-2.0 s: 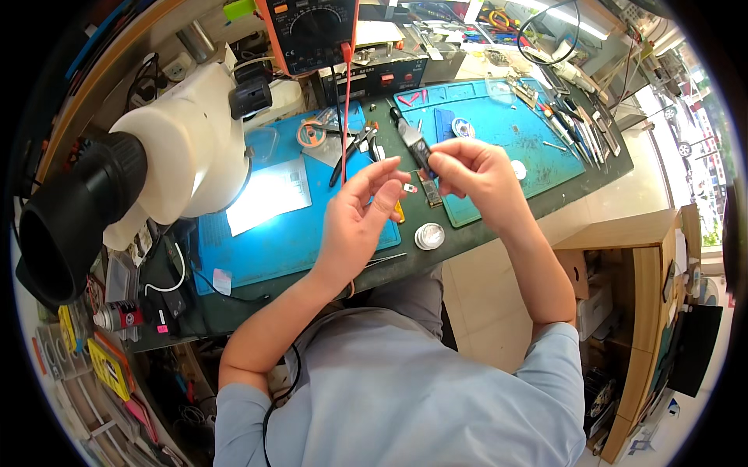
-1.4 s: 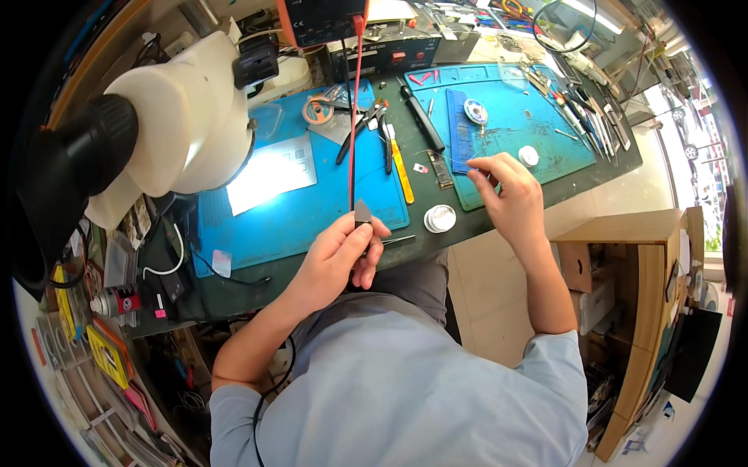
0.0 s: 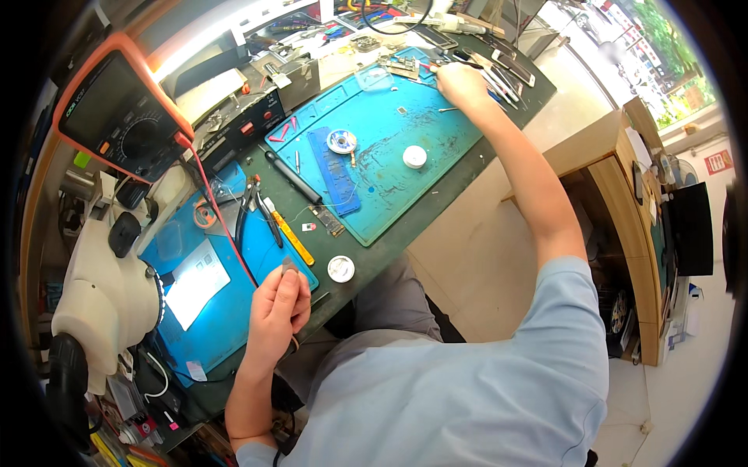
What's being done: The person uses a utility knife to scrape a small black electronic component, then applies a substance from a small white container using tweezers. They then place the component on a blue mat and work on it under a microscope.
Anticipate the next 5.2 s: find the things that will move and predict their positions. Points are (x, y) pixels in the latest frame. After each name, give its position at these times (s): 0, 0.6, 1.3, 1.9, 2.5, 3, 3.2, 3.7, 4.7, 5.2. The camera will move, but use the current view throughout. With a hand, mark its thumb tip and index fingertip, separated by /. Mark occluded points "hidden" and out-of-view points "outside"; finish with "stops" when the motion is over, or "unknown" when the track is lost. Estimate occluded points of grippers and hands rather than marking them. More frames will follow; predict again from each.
black-handled utility knife: (289, 267) (458, 278) (465, 280) (460, 276) (461, 268) (461, 286) (462, 291) (461, 285) (457, 290) (458, 259)
double-edge razor blade: hidden (461, 290) (472, 277) (470, 271) (470, 276) (470, 282) (473, 283) (471, 280) (469, 282) (489, 249)
left hand: (290, 271)/(305, 293) (459, 289)/(463, 301) (468, 285)/(464, 297) (463, 279)/(459, 293) (466, 280)/(461, 290) (469, 291)/(465, 288) (473, 290)/(467, 287) (473, 287)/(458, 292) (472, 289)/(462, 291) (469, 261)/(457, 268)
right hand: (439, 78)/(446, 78) (474, 288)/(473, 285) (477, 286)/(482, 274) (478, 279)/(483, 271) (484, 281)/(483, 275) (482, 278)/(479, 286) (482, 278)/(479, 288) (486, 279)/(479, 286) (483, 281)/(479, 291) (493, 254)/(488, 262)

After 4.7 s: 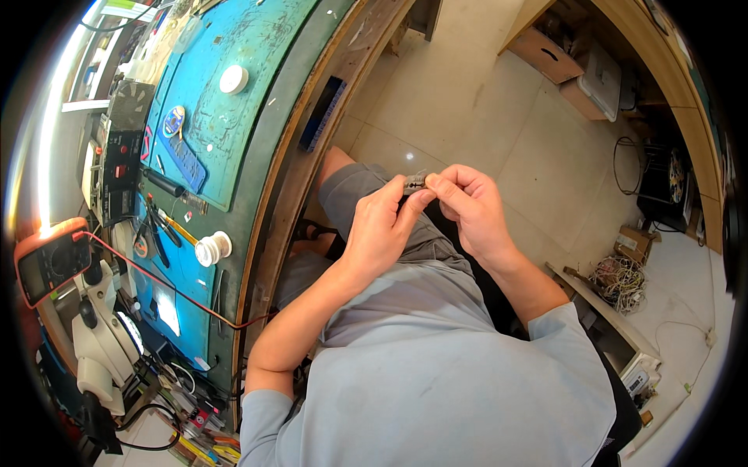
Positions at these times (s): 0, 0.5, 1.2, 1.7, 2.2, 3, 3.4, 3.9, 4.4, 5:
black-handled utility knife: (404, 198) (408, 151) (412, 157) (409, 163) (408, 164) (410, 166) (411, 168) (406, 176) stops
double-edge razor blade: (416, 183) (445, 121) (431, 145) (436, 143) (427, 152) (430, 148) (434, 148) (425, 166) (433, 153) (425, 177)
left hand: (425, 191)/(417, 196) (421, 148)/(414, 162) (417, 161)/(418, 153) (419, 165)/(411, 155) (420, 165)/(413, 156) (418, 170)/(410, 160) (419, 171)/(412, 162) (419, 174)/(412, 163) (420, 177)/(413, 164) (419, 179)/(418, 167)
right hand: (434, 176)/(433, 193) (453, 127)/(450, 140) (447, 139)/(444, 151) (448, 143)/(449, 157) (443, 146)/(447, 163) (446, 147)/(449, 163) (449, 148)/(452, 166) (444, 153)/(450, 171) (447, 153)/(453, 172) (441, 170)/(447, 187)

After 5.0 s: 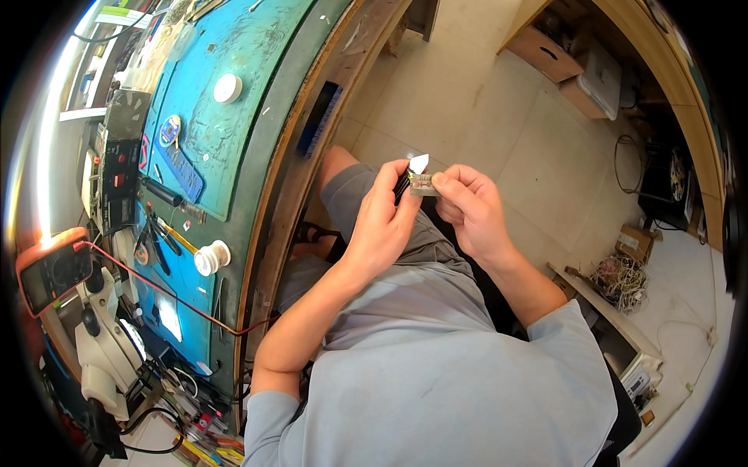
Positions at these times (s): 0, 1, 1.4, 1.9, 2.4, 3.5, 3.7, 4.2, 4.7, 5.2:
black-handled utility knife: (406, 180) (419, 198) (422, 193) (417, 188) (417, 193) (416, 197) (413, 201) (414, 202) (408, 198) (405, 202)
double-edge razor blade: (423, 183) (426, 184) (452, 151) (432, 178) (431, 188) (432, 196) (428, 198) (427, 185) (423, 193) (420, 194)
left hand: (417, 185)/(416, 173) (421, 191)/(428, 204) (423, 194)/(427, 213) (418, 193)/(422, 211) (420, 197)/(424, 215) (419, 203)/(423, 220) (416, 206)/(420, 221) (415, 208)/(416, 225) stops
right hand: (439, 176)/(445, 193) (442, 174)/(446, 189) (465, 151)/(471, 172) (450, 169)/(457, 189) (449, 175)/(457, 193) (444, 184)/(455, 200) (441, 184)/(451, 201) (444, 170)/(451, 187) (439, 179)/(450, 197) (435, 182)/(443, 200)

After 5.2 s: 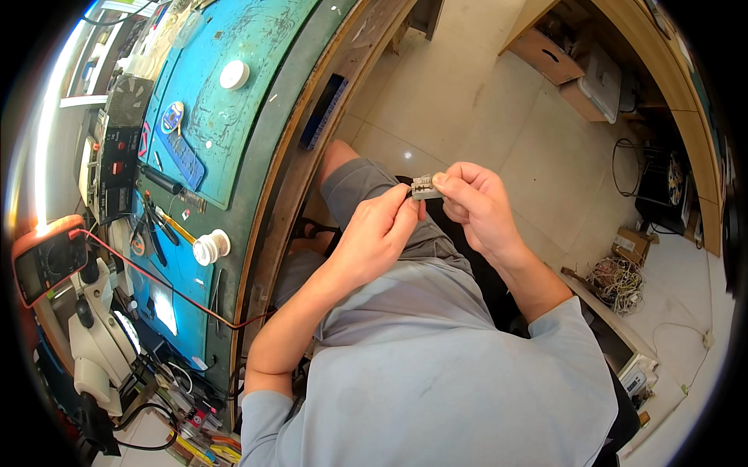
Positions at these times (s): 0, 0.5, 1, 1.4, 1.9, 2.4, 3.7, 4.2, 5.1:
black-handled utility knife: (409, 195) (413, 205) (408, 203) (411, 203) (413, 210) (411, 208) (400, 185) (402, 190) (403, 193)
double-edge razor blade: (424, 187) (426, 194) (433, 212) (436, 214) (436, 215) (433, 217) (432, 174) (439, 167) (431, 186)
left hand: (415, 199)/(415, 215) (417, 219)/(407, 232) (410, 207)/(408, 212) (408, 205)/(409, 207) (410, 213)/(410, 213) (407, 209)/(409, 208) (401, 189)/(405, 189) (403, 197)/(404, 197) (405, 200)/(404, 200)
right hand: (440, 175)/(447, 194) (437, 180)/(447, 194) (440, 196)/(449, 209) (439, 198)/(453, 210) (439, 200)/(455, 211) (436, 202)/(453, 211) (433, 177)/(438, 174) (431, 174)/(444, 179) (429, 182)/(443, 188)

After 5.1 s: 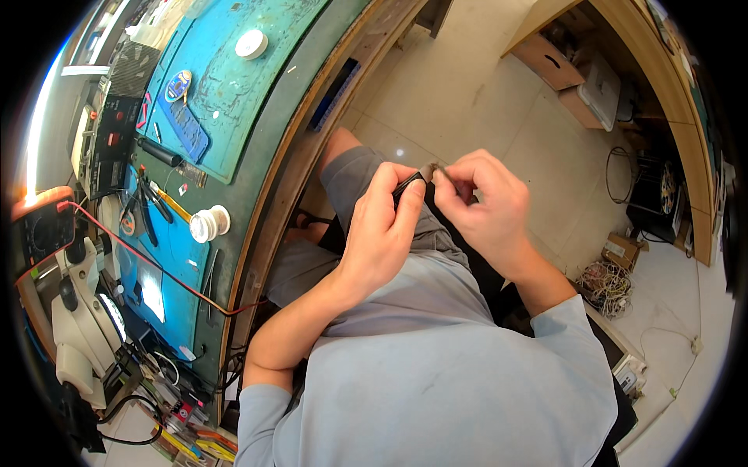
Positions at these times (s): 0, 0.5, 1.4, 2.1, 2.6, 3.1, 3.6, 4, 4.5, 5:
black-handled utility knife: (414, 179) (415, 179) (414, 185) (413, 186) (412, 187) (413, 189) (414, 189) (422, 187) (419, 202) (417, 202)
double-edge razor blade: (443, 172) (445, 175) (450, 158) (443, 176) (446, 176) (445, 172) (459, 165) (446, 176) (452, 173) (449, 191)
left hand: (416, 185)/(413, 185) (416, 186)/(416, 187) (418, 192)/(417, 194) (414, 193)/(412, 195) (413, 193)/(411, 197) (414, 196)/(413, 198) (412, 201)/(410, 189) (404, 200)/(411, 183) (402, 207)/(409, 193) (400, 205)/(406, 194)
right hand: (441, 168)/(455, 174) (443, 170)/(457, 174) (437, 178)/(448, 180) (446, 172)/(459, 175) (446, 178)/(458, 181) (442, 182)/(456, 186) (451, 175)/(465, 179) (444, 185)/(457, 189) (444, 186)/(455, 192) (441, 198)/(452, 203)

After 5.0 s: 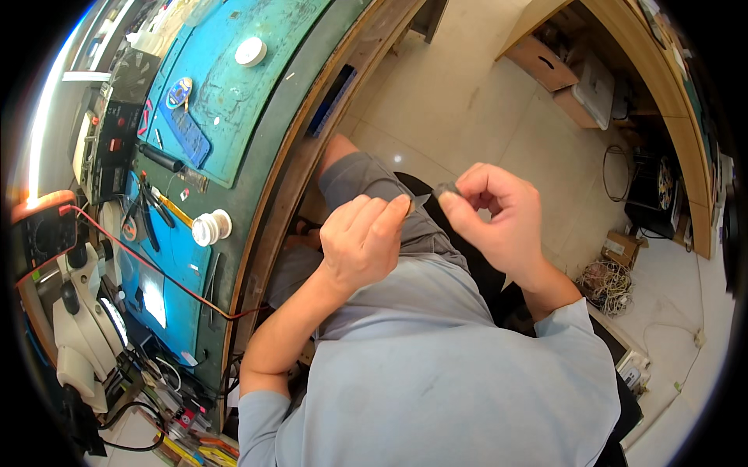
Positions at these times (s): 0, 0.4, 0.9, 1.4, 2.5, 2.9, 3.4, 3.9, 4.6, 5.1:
black-handled utility knife: (415, 202) (415, 204) (412, 209) (411, 196) (411, 207) (413, 209) (417, 204) (421, 203) (402, 187) (406, 200)
double-edge razor blade: (445, 190) (439, 186) (444, 181) (449, 166) (443, 191) (451, 177) (455, 178) (448, 193) (453, 172) (426, 189)
left hand: (398, 206)/(404, 194) (402, 207)/(404, 195) (390, 206)/(402, 198) (398, 197)/(398, 229) (402, 210)/(394, 237) (405, 216)/(397, 233) (397, 212)/(400, 203) (379, 217)/(406, 186) (394, 201)/(402, 183) (400, 208)/(416, 217)
right hand: (438, 197)/(449, 201) (440, 190)/(441, 193) (441, 199)/(449, 198) (445, 174)/(448, 164) (450, 183)/(453, 175) (452, 179)/(458, 171) (450, 186)/(461, 185) (450, 197)/(460, 196) (453, 180)/(460, 177) (436, 184)/(443, 182)

